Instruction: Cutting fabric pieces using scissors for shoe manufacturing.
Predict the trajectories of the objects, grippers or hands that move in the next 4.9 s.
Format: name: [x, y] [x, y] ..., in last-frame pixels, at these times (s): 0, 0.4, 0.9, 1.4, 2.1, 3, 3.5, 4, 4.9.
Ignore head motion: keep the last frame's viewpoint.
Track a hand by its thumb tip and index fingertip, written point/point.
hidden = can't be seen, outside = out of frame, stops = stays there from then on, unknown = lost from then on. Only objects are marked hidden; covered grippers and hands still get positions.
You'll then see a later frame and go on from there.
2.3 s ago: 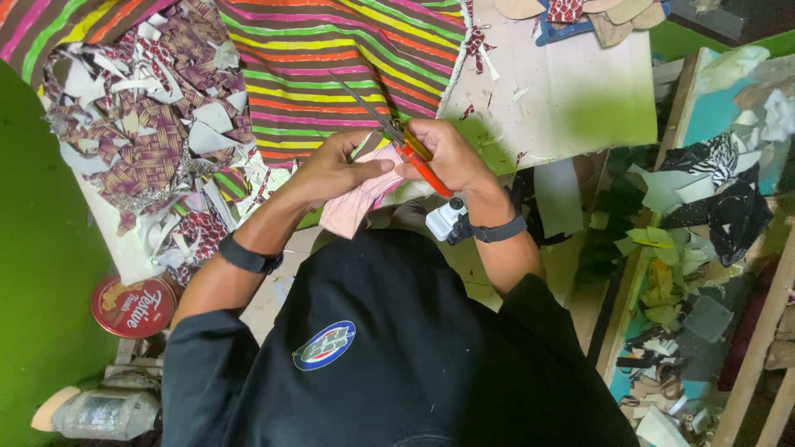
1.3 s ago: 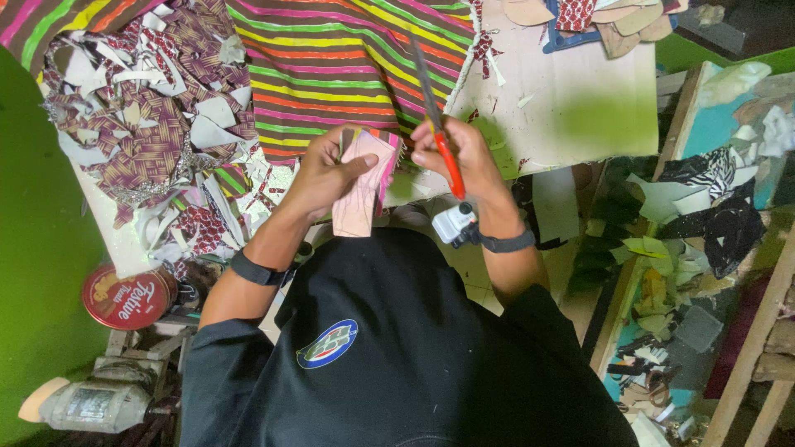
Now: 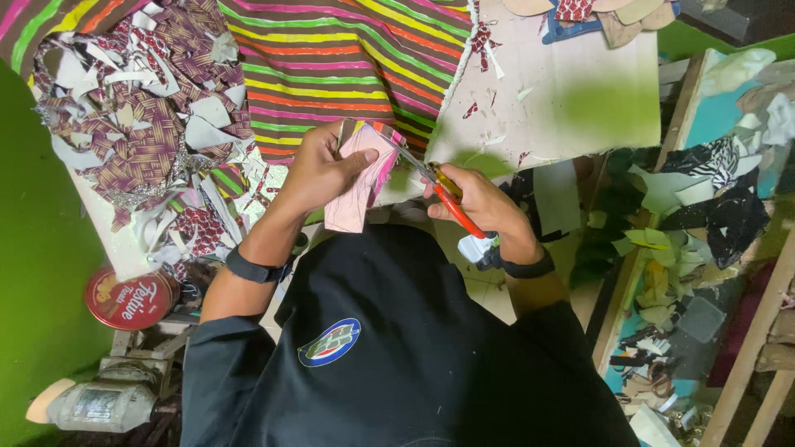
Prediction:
left hand: [377, 153]/[378, 141] [381, 153]/[384, 140] [380, 153]/[384, 140] [380, 153]/[384, 143] [379, 155]/[382, 148] [376, 155]/[377, 148] [373, 155]/[375, 147] [374, 156]/[370, 155] [374, 158]/[371, 162]
right hand: [427, 214]/[431, 189] [431, 208]/[426, 190] [433, 204]/[428, 199] [442, 209]/[424, 198] [439, 215]/[425, 203] [429, 212]/[426, 206] [434, 197]/[429, 204] [435, 202]/[430, 204] [426, 203]/[426, 201]

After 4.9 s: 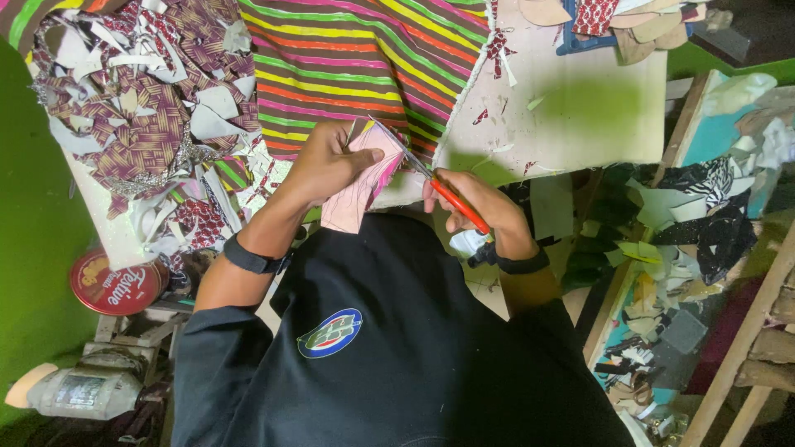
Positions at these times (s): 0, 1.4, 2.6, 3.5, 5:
scissors with orange and yellow handles: [430, 176] [427, 175] [426, 175] [423, 177] [446, 148]
pink pattern piece with striped fabric cutout: [360, 175] [364, 180] [368, 185] [369, 188] [384, 201]
left hand: [381, 155]/[377, 158] [387, 159]/[387, 160] [391, 165]/[383, 169] [393, 170]/[391, 170] [410, 188]/[405, 165]
right hand: [431, 202]/[430, 201] [435, 216]/[426, 199] [434, 231]/[421, 196] [428, 204]/[422, 200] [411, 178]/[417, 163]

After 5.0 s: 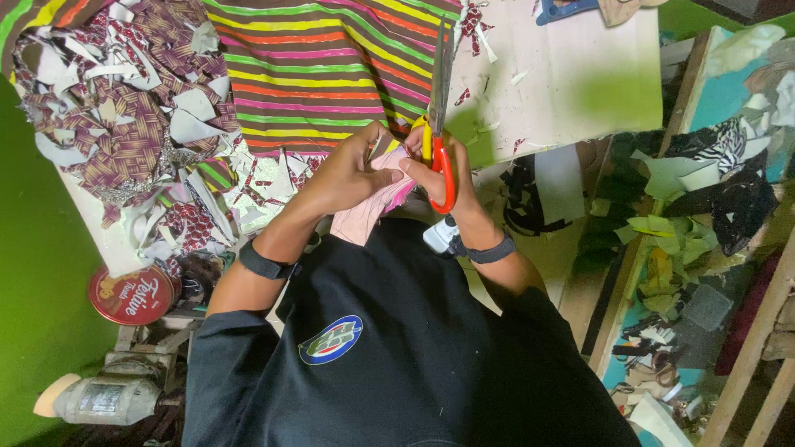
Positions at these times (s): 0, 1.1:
scissors with orange and yellow handles: [437, 130] [468, 107]
pink pattern piece with striped fabric cutout: [376, 190] [383, 157]
left hand: [402, 174]/[396, 151] [334, 148]/[348, 158]
right hand: [403, 164]/[409, 148] [432, 137]/[439, 130]

